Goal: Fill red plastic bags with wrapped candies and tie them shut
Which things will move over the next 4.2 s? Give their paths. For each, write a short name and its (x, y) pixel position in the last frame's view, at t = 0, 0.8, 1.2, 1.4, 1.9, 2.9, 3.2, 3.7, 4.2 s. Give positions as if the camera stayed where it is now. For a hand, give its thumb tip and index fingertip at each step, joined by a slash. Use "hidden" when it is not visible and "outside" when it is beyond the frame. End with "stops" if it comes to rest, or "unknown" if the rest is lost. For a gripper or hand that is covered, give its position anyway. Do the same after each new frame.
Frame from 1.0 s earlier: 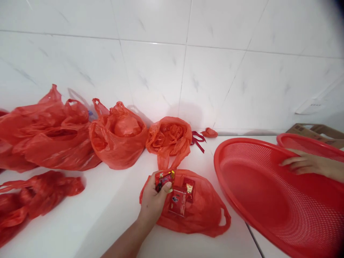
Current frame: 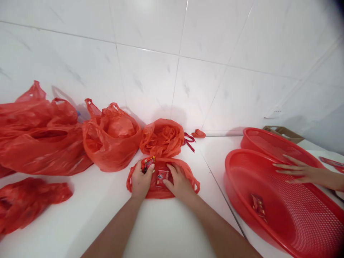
bunch of shiny wrapped candies: (148, 164) (154, 168) (150, 166) (150, 166) (156, 172) (158, 171) (151, 167) (153, 168) (151, 172)
left hand: (154, 164)/(150, 161) (156, 169)/(155, 165) (153, 166)/(152, 165) (154, 167)/(153, 165) (159, 172)/(157, 166) (156, 172)/(157, 167) (150, 168)/(152, 164) (152, 169)/(154, 164) (153, 170)/(156, 165)
right hand: (165, 180)/(167, 165) (164, 185)/(161, 183) (161, 192)/(167, 199) (169, 175)/(167, 176) (170, 176)/(168, 169) (169, 178)/(171, 180) (179, 175)/(181, 177) (181, 171)/(181, 171) (179, 171)/(181, 175)

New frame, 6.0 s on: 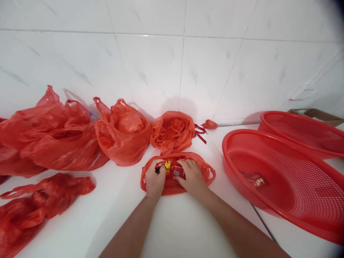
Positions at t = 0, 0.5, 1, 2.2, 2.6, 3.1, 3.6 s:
square red candy packet: (178, 172) (181, 172) (179, 171) (186, 173) (186, 175) stops
left hand: (163, 166)/(165, 163) (162, 166)/(164, 163) (162, 166)/(164, 164) (170, 166)/(167, 153) (179, 173)/(180, 168) (176, 169)/(178, 171) (152, 178)/(143, 165)
right hand: (178, 175)/(177, 163) (188, 166)/(183, 162) (181, 170)/(175, 163) (193, 158)/(190, 159) (181, 167)/(182, 171) (187, 164)/(185, 163) (211, 180)/(219, 164)

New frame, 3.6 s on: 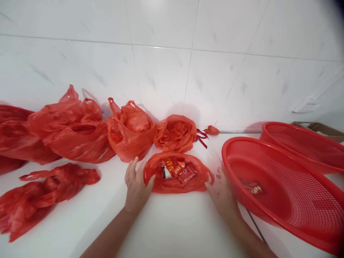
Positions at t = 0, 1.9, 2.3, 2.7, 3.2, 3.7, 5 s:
red plastic bag with candies: (177, 173) (180, 178) (175, 171) (171, 178) (176, 182) (175, 187) (179, 189)
right hand: (208, 182)/(217, 168) (197, 154)/(194, 152) (206, 147)/(200, 148) (175, 162)/(169, 157) (175, 155)/(174, 160) (174, 172)/(167, 166) (189, 160)/(186, 158)

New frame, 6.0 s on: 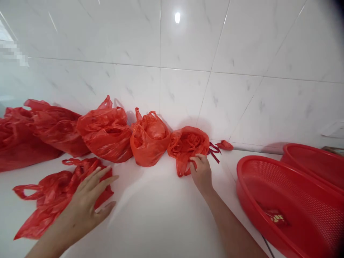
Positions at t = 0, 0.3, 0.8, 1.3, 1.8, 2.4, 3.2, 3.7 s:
red plastic bag with candies: (119, 186) (97, 182) stops
empty red plastic bag: hidden hidden (191, 145) (195, 148) (201, 176) (183, 178) (183, 178) (187, 190)
right hand: (193, 163)/(189, 159) (192, 155)/(188, 146) (191, 139)/(188, 135) (206, 147)/(200, 144) (195, 194)/(190, 194) (213, 186)/(210, 184) (223, 193)/(218, 184) (189, 195)/(180, 190)

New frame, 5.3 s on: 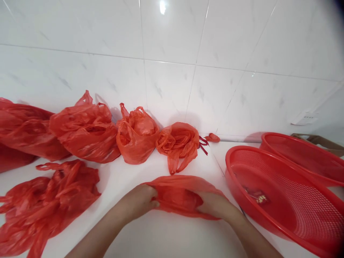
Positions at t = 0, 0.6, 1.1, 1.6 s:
empty red plastic bag: (182, 196) (180, 195) (177, 188) (177, 185)
left hand: (158, 202)/(157, 207) (164, 193)/(172, 175) (177, 206)/(184, 202) (178, 201)/(183, 195)
right hand: (199, 208)/(187, 190) (194, 206)/(188, 182) (187, 191)/(189, 175) (251, 211)/(249, 200)

